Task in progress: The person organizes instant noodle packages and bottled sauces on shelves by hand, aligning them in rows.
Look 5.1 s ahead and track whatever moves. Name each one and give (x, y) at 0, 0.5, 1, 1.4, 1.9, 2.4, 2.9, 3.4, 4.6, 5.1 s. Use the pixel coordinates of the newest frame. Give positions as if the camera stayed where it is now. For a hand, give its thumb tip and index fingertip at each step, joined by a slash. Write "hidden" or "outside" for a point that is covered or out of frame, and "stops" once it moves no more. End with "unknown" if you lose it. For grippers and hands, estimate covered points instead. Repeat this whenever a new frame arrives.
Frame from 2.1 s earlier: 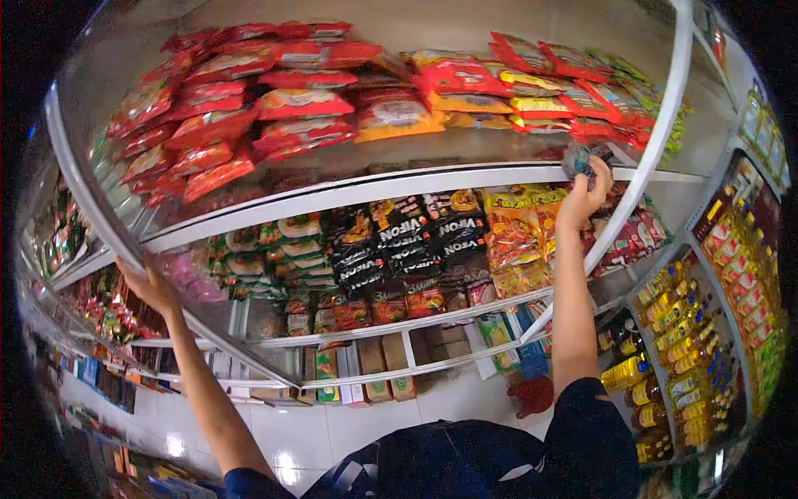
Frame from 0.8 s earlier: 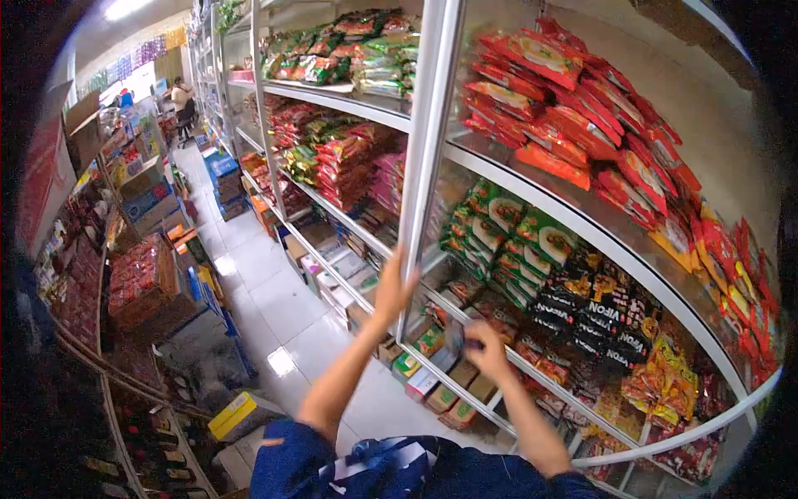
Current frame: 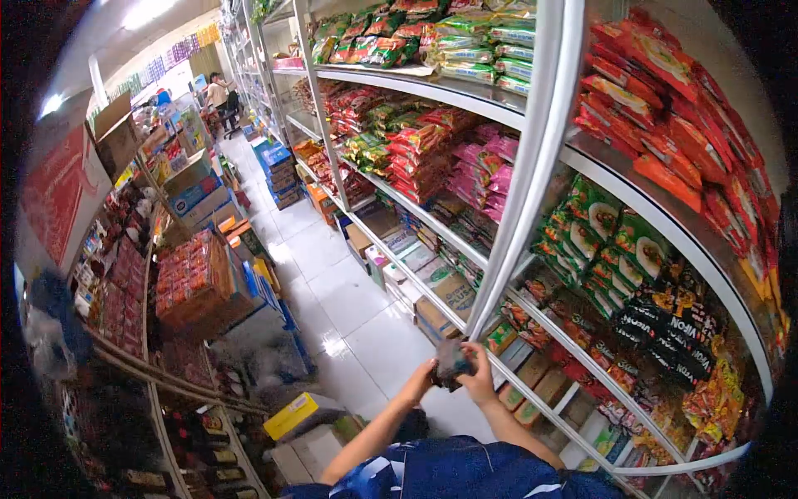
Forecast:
dark multicolored cleaning cloth: (451, 362) (372, 261) (461, 215) (456, 216) (463, 207) (461, 208) (467, 218) (462, 217) (443, 214) (442, 215)
left hand: (433, 359)/(447, 355) (373, 272)/(362, 255) (437, 238)/(439, 214) (350, 195)/(353, 197) (314, 136)/(314, 133) (322, 135)/(320, 131) (342, 189)/(346, 184) (385, 215)/(396, 208) (326, 139)/(324, 137) (325, 141)/(324, 136)
right hand: (456, 378)/(461, 346) (382, 270)/(385, 254) (465, 224)/(472, 207) (454, 213)/(466, 208) (462, 212)/(472, 208) (456, 212)/(469, 208) (462, 219)/(474, 216) (457, 222)/(469, 218) (443, 213)/(453, 204) (443, 213)/(453, 205)

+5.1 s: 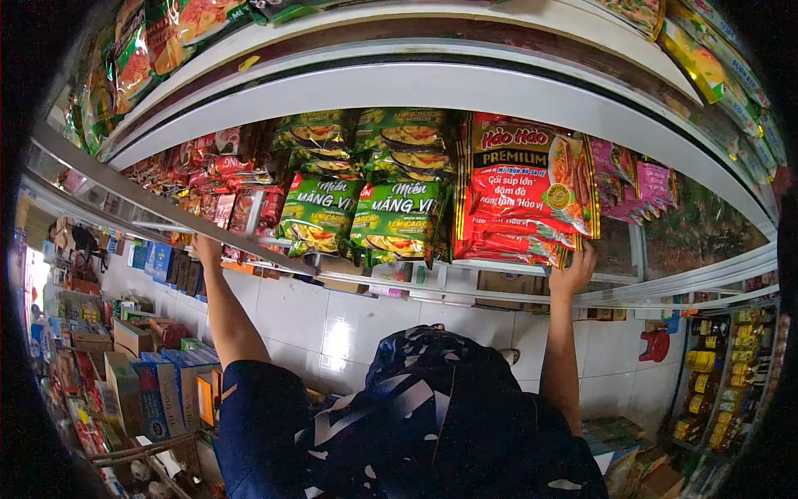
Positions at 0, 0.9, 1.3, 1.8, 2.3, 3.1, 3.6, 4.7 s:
dark multicolored cleaning cloth: (565, 258) (566, 260) (565, 258) (567, 254) (569, 251) (570, 237) (599, 244) (583, 247)
left hand: (215, 230)/(206, 223) (220, 238)/(208, 233) (220, 234)/(208, 226) (280, 289)/(264, 284) (217, 215)/(212, 207) (385, 324)/(380, 307) (612, 276)/(610, 249) (585, 263)/(589, 241)
right hand: (559, 251)/(574, 237) (556, 248)/(574, 236) (557, 253)/(574, 237) (557, 255)/(574, 238) (559, 256)/(576, 240) (571, 260)/(582, 243) (604, 303)/(622, 277) (615, 316)/(633, 286)

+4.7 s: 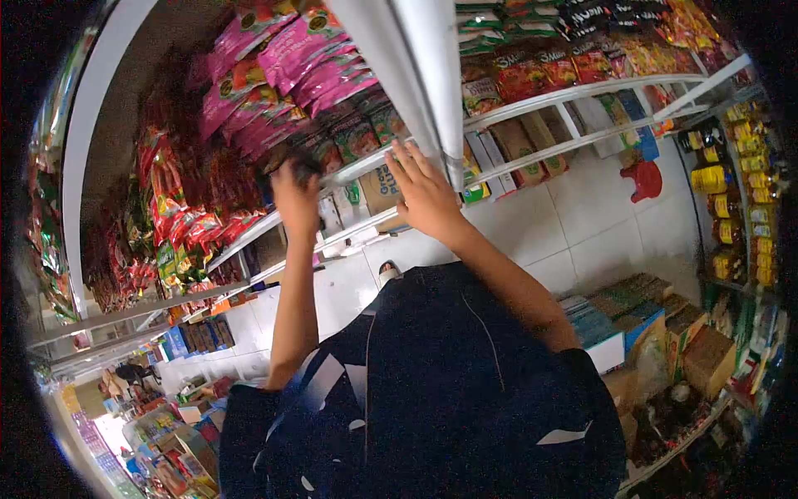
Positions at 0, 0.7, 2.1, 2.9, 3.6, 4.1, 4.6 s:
dark multicolored cleaning cloth: (292, 167) (317, 178) (312, 194) (271, 250) (242, 259) (266, 243) (204, 282)
left hand: (316, 174)/(296, 156) (331, 195)/(302, 166) (315, 209)/(317, 193) (281, 256)/(263, 250) (228, 264)/(228, 255) (248, 247)/(247, 233) (196, 296)/(198, 277)
right hand: (403, 200)/(391, 155) (424, 195)/(423, 159) (439, 182)/(460, 138) (431, 183)/(456, 143) (360, 199)/(342, 159) stops

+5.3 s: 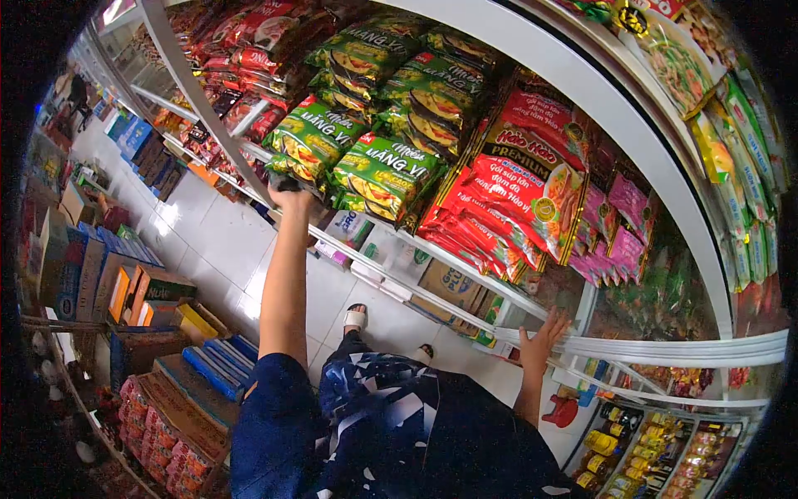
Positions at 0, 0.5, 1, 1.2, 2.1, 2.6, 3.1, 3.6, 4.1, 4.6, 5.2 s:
dark multicolored cleaning cloth: (292, 186) (398, 246) (489, 298) (537, 334) (539, 263) (561, 299) (762, 326) (723, 193) (744, 290) (689, 91) (641, 58)
left hand: (270, 177)/(283, 158) (375, 224)/(392, 209) (477, 274)/(494, 267) (522, 311)/(537, 313) (494, 312)/(511, 286) (498, 318)/(508, 298) (651, 203)/(705, 166) (638, 170)/(662, 114) (629, 168)/(654, 106) (627, 118)/(639, 52) (629, 131)/(637, 62)
right hand: (523, 330)/(556, 307) (524, 332)/(556, 308) (529, 339)/(558, 312) (541, 345)/(558, 329) (522, 277)/(542, 266) (547, 304)/(561, 298) (758, 332)/(775, 318) (723, 199)/(734, 186) (746, 289)/(752, 289) (696, 78)/(704, 73) (644, 51)/(656, 59)

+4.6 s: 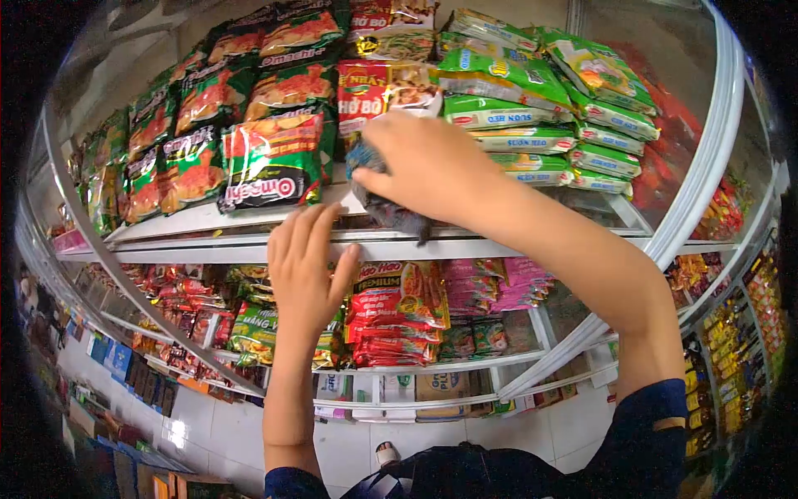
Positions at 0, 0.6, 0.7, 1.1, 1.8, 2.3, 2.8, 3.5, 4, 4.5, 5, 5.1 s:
dark multicolored cleaning cloth: (378, 187) (357, 188) (354, 184) (368, 197) (369, 250) (521, 251) (628, 214) (581, 203) (626, 241) (515, 378) (462, 425) (447, 436)
left hand: (352, 247)/(331, 208) (358, 252)/(335, 213) (360, 253)/(335, 213) (361, 255)/(335, 216) (343, 263)/(331, 217) (354, 265)/(338, 223) (350, 263)/(340, 224) (350, 264)/(337, 223) (349, 257)/(335, 221) (448, 371)/(443, 349) (487, 442)/(454, 424) (478, 448)/(444, 431)
right hand: (369, 180)/(388, 153) (351, 187)/(371, 172) (351, 183)/(368, 171) (362, 193)/(384, 179) (364, 274)/(368, 247) (509, 269)/(504, 268) (614, 223)/(625, 195) (574, 204)/(577, 188) (619, 241)/(632, 233) (511, 386)/(519, 369) (472, 433)/(483, 416) (458, 446)/(466, 429)

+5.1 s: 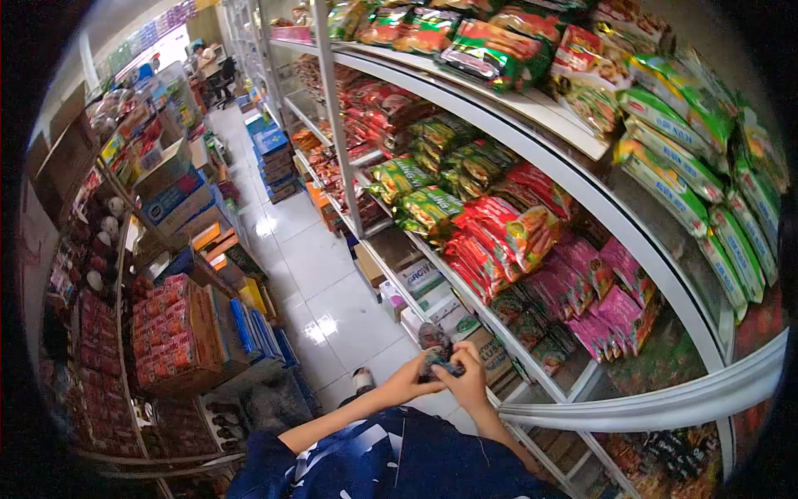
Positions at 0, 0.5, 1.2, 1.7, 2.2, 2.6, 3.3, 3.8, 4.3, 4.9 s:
dark multicolored cleaning cloth: (438, 353) (317, 325) (232, 292) (219, 220) (209, 188) (209, 151) (192, 128) (170, 152) stops
left hand: (442, 388)/(440, 351) (310, 332)/(302, 315) (222, 281)/(216, 279) (213, 206)/(209, 208) (205, 176)/(201, 179) (204, 137)/(198, 136) (194, 136)/(187, 139) (172, 112)/(167, 110) (176, 99)/(174, 96) (150, 150)/(149, 161)
right hand: (434, 368)/(454, 364) (226, 255)/(284, 229) (131, 164)/(154, 139) (176, 97)/(195, 85) (173, 97)/(182, 90) (206, 141)/(207, 145) (190, 123)/(186, 117) (174, 141)/(171, 143) (171, 134)/(173, 135) (156, 142)/(152, 150)

